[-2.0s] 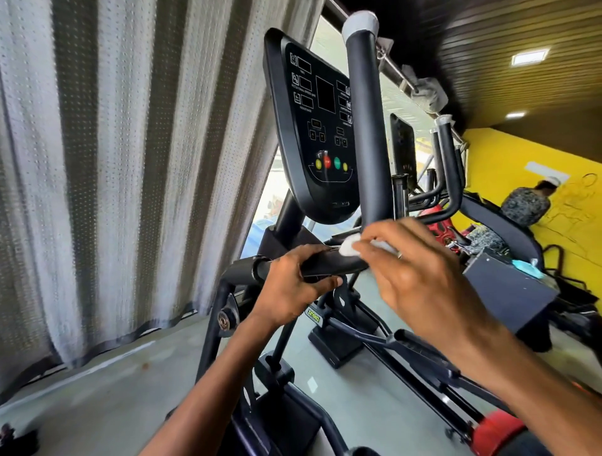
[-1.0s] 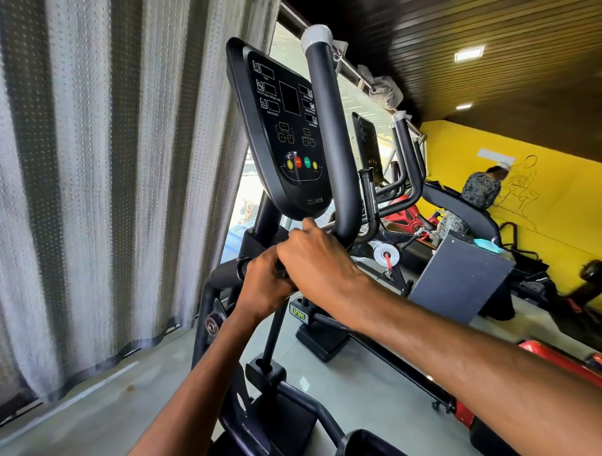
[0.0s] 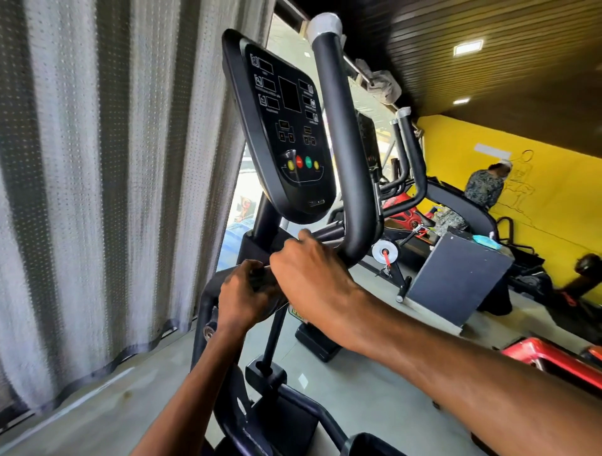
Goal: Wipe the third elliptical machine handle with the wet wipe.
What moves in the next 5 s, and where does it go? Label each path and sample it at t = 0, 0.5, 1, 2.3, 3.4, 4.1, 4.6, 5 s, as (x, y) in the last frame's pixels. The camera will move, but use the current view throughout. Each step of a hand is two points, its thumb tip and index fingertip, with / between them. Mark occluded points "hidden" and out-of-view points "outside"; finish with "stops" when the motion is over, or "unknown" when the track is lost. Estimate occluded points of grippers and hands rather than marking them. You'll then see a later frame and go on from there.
white wet wipe: hidden hidden hidden (327, 243) (359, 259) (291, 279) (254, 292) (272, 285)
left hand: (272, 286)/(261, 271) (256, 303)/(250, 280) (239, 295)/(244, 268) (312, 249)/(330, 247) (352, 226)/(342, 249) (301, 247)/(327, 263) (274, 251)/(293, 261) (275, 258)/(298, 267)
right hand: (286, 264)/(277, 256) (253, 276)/(248, 267) (282, 283)/(275, 288) (354, 271)/(345, 269) (361, 266)/(365, 256) (297, 285)/(297, 279) (265, 290)/(257, 292) (285, 276)/(280, 271)

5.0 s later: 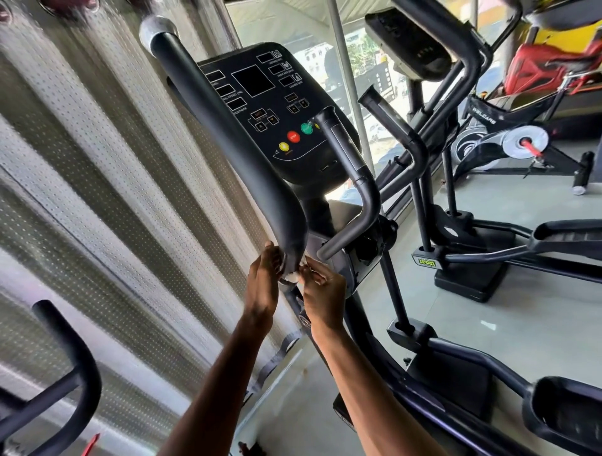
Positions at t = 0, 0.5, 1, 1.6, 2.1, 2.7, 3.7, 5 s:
white wet wipe: (293, 275) (306, 245) (304, 216) (305, 230) (301, 242) (295, 232) (288, 260) (299, 246)
left hand: (273, 254)/(298, 252) (261, 216)/(277, 212) (277, 206)/(292, 214) (275, 218)/(299, 223) (281, 220)/(297, 233) (308, 224)/(294, 241) (302, 252)/(306, 239) (300, 245)/(289, 236)
right hand: (301, 262)/(298, 259) (311, 241)/(308, 228) (314, 220)/(304, 205) (316, 228)/(304, 220) (311, 240)/(301, 230) (297, 230)/(288, 234) (298, 261)/(286, 256) (302, 244)/(294, 233)

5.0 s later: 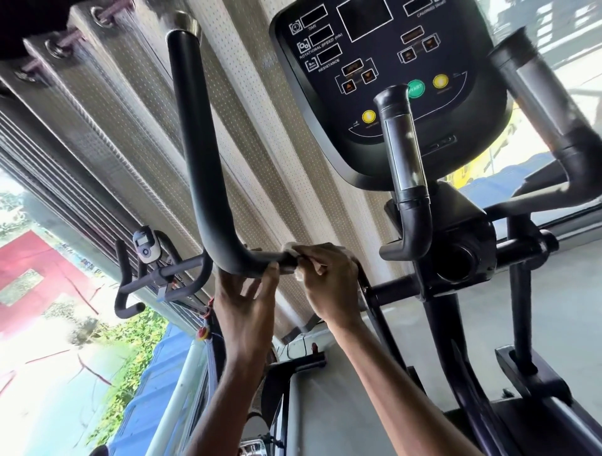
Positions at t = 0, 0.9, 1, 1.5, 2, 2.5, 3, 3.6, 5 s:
white wet wipe: (294, 258) (223, 219) (210, 229) (223, 264) (280, 258) (312, 249) (326, 252) (307, 253) (280, 294)
left hand: (273, 265)/(260, 255) (195, 261)/(215, 243) (195, 266)/(216, 243) (203, 266)/(218, 246) (225, 266)/(251, 257) (286, 285)/(286, 267) (297, 269)/(296, 257) (295, 272)/(296, 261) (278, 281)/(287, 269)
right hand: (302, 255)/(294, 243) (238, 231)/(227, 211) (234, 251)/(213, 218) (252, 266)/(230, 250) (291, 262)/(286, 259) (316, 248)/(320, 258) (330, 260)/(324, 256) (309, 254)/(304, 250) (281, 295)/(275, 286)

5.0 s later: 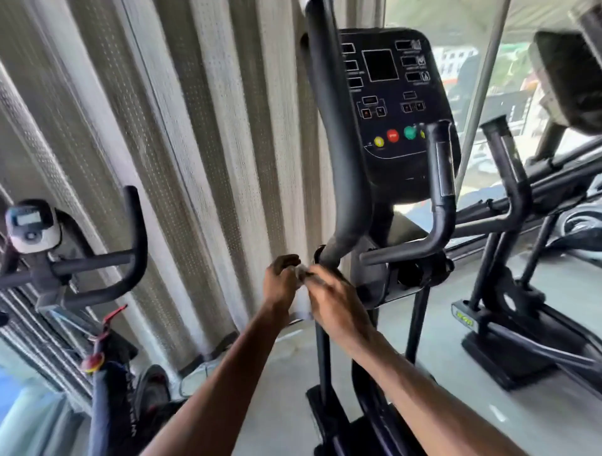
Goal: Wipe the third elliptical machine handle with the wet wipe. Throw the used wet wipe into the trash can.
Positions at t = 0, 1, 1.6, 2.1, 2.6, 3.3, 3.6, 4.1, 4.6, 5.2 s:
white wet wipe: (302, 285) hidden (328, 203) (347, 151) (458, 280) hidden hidden hidden hidden hidden
left hand: (297, 272)/(302, 261) (301, 267)/(312, 262) (323, 237)/(343, 241) (315, 222)/(338, 225) (423, 279)/(439, 277) unknown
right hand: (314, 283)/(300, 276) (304, 253)/(306, 250) (355, 222)/(365, 231) (385, 189)/(360, 159) (480, 273)/(475, 266) unknown

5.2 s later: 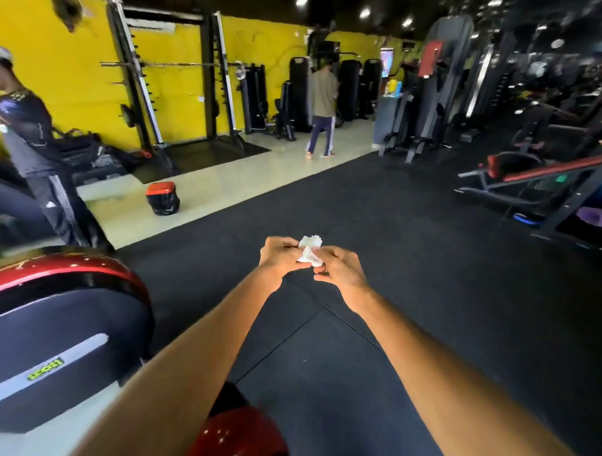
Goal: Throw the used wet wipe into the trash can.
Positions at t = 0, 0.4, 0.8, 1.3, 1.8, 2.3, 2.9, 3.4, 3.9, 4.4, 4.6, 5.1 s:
white wet wipe: (310, 250) (304, 194) (260, 169) (219, 150) (185, 140) (163, 137) (159, 151) (161, 178) (166, 185) (162, 172) (161, 175) (163, 188)
orange-red trash can lid: (160, 188) (160, 188) (160, 188) (160, 188) (160, 188) (160, 188) (160, 188) (160, 188) (160, 190) (159, 181) (158, 178) (157, 170)
left hand: (305, 261)/(303, 261) (306, 196)/(303, 198) (259, 172)/(256, 172) (218, 149)/(218, 149) (184, 142)/(183, 141) (161, 137)/(160, 138) (152, 159)/(150, 160) (153, 187)/(155, 187) (155, 198)/(159, 195) unknown
right hand: (318, 253)/(314, 256) (309, 189)/(310, 198) (260, 166)/(261, 165) (220, 145)/(221, 145) (188, 138)/(189, 138) (162, 135)/(164, 137) (159, 149)/(160, 152) (161, 177)/(162, 179) (166, 184)/(167, 186) (163, 170)/(164, 172) (161, 174)/(162, 177) (163, 188)/(164, 189)

